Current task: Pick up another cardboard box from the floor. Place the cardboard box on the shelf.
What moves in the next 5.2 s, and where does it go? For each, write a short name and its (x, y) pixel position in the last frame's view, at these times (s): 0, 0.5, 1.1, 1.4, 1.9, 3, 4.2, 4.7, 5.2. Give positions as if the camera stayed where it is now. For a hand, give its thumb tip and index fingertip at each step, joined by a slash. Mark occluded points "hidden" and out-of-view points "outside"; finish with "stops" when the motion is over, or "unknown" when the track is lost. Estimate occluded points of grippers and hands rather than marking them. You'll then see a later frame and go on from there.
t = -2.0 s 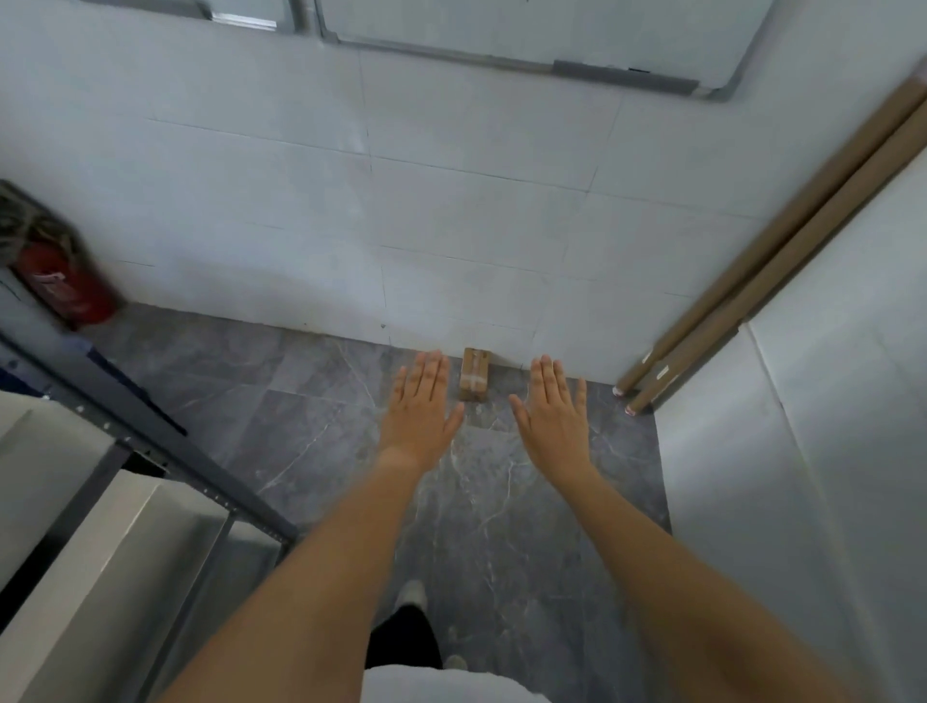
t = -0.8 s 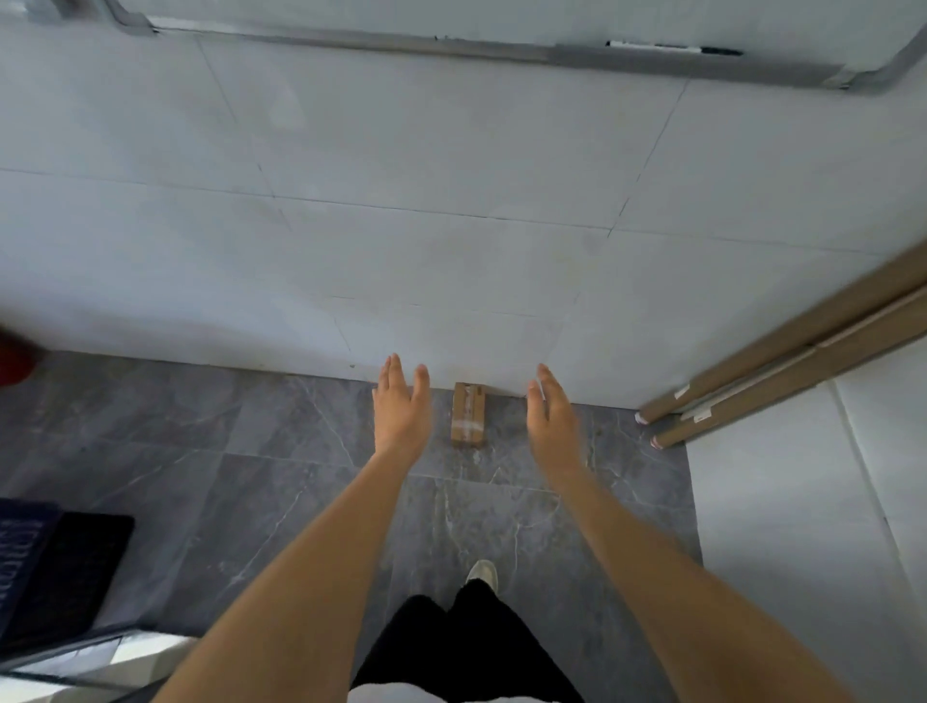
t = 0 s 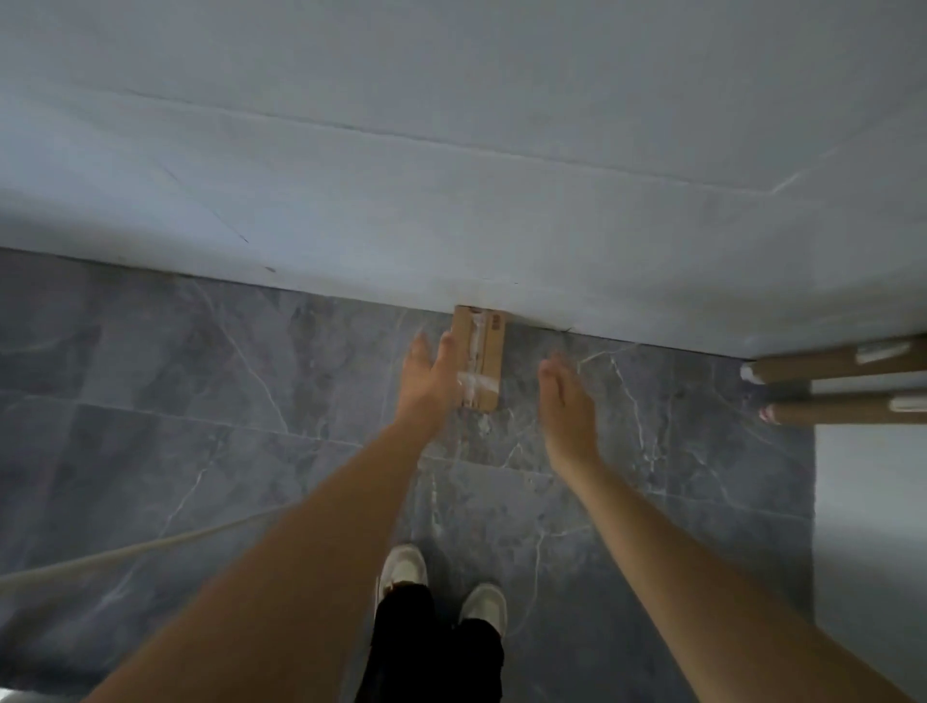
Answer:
small taped cardboard box with green 济南 note: (478, 358) (475, 357) (487, 365) (487, 343) (610, 380) hidden hidden hidden hidden
left hand: (449, 333)/(423, 330) (443, 330)/(448, 339) (451, 328)/(456, 337) (422, 285)/(433, 291) unknown
right hand: (546, 370)/(549, 358) (497, 337)/(499, 338) (515, 339)/(517, 334) (527, 289)/(521, 292) unknown

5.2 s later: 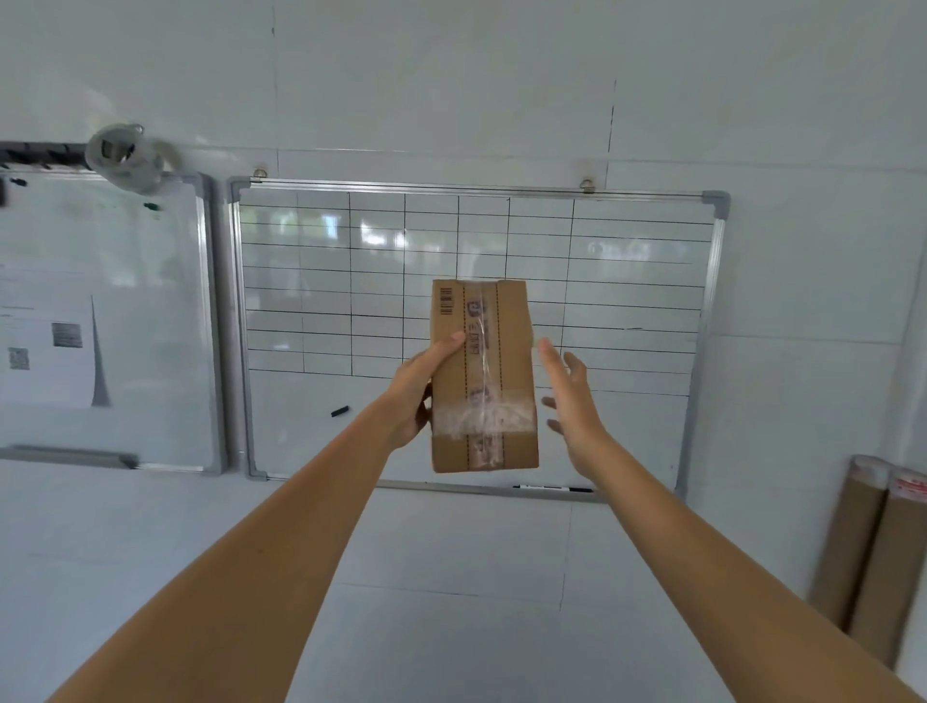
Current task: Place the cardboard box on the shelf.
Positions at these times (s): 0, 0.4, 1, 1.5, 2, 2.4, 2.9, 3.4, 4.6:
small taped cardboard box with green 济南 note: (484, 375) (488, 377) (500, 392) (511, 439) (536, 393) (526, 391) (509, 419) (489, 388) (489, 469)
left hand: (467, 337)/(470, 353) (470, 344)/(484, 358) (503, 361)/(483, 358) (513, 391)/(512, 401) (481, 379)/(467, 391) (480, 390)/(472, 407) (458, 401)/(452, 411) (457, 356)/(473, 385) (464, 440)/(453, 410)
right hand: (537, 337)/(559, 349) (504, 347)/(516, 360) (480, 396)/(534, 365) (537, 378)/(532, 381) (575, 359)/(578, 379) (574, 375)/(573, 397) (575, 403)/(558, 411) (528, 398)/(534, 419) (516, 447)/(524, 416)

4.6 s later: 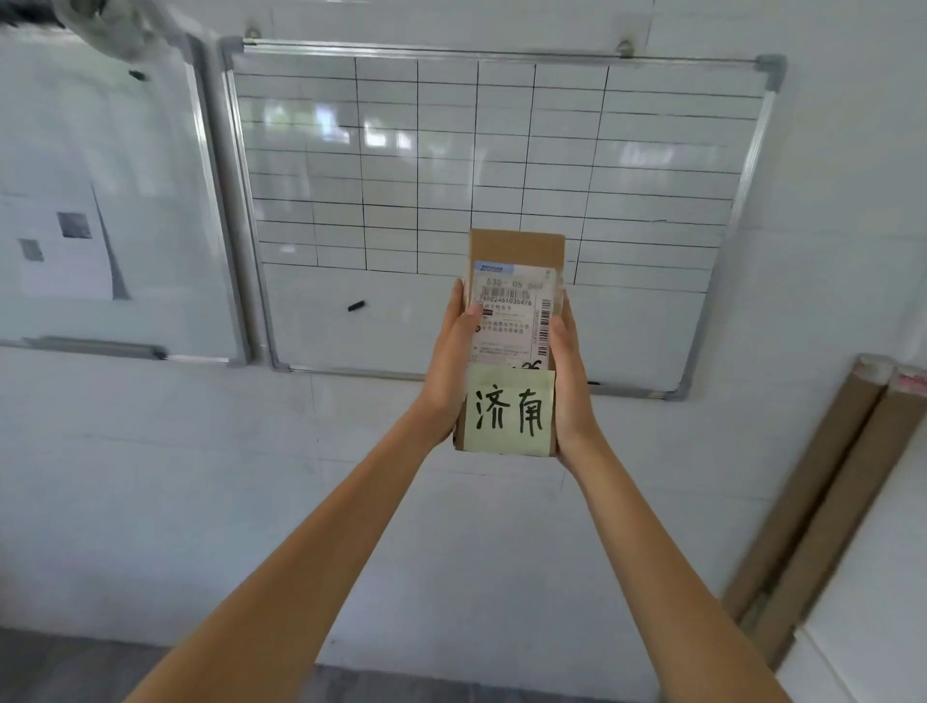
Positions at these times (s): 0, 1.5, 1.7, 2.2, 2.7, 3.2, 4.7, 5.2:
small taped cardboard box with green 济南 note: (511, 342) (245, 545) (199, 627) outside hidden hidden hidden hidden
left hand: (489, 310)/(475, 289) (176, 516)/(158, 469) (92, 617)/(53, 566) unknown
right hand: (540, 317)/(547, 294) (269, 493)/(269, 453) (225, 564)/(212, 506) outside unknown

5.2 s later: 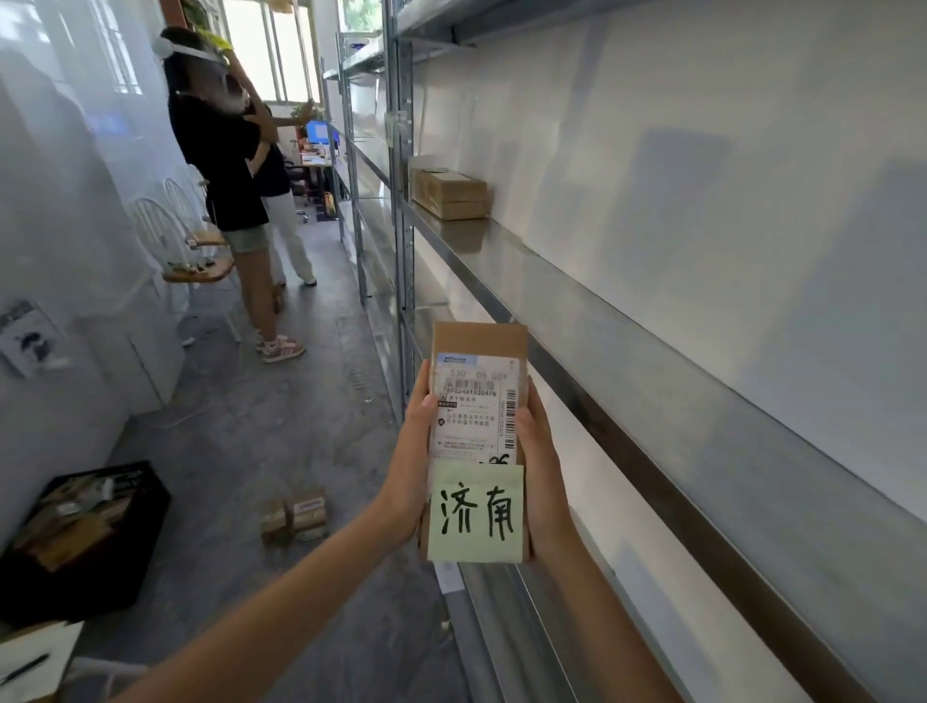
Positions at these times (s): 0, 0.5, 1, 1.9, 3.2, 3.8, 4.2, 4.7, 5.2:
small taped cardboard box with green 济南 note: (477, 441) (411, 379) (364, 325) (372, 275) (346, 270) (377, 289) (402, 293) (409, 300) (413, 304)
left hand: (442, 397)/(444, 373) (379, 341)/(384, 323) (338, 290)/(341, 275) (352, 249)/(351, 245) (346, 252)/(356, 249) (374, 261)/(390, 275) (376, 264)/(394, 289) (395, 280)/(405, 288) (411, 281)/(415, 294)
right hand: (504, 406)/(507, 380) (433, 350)/(436, 335) (380, 302)/(384, 295) (380, 252)/(379, 258) (353, 252)/(366, 256) (378, 271)/(403, 293) (408, 285)/(425, 313) (424, 303)/(439, 322) (421, 312)/(424, 319)

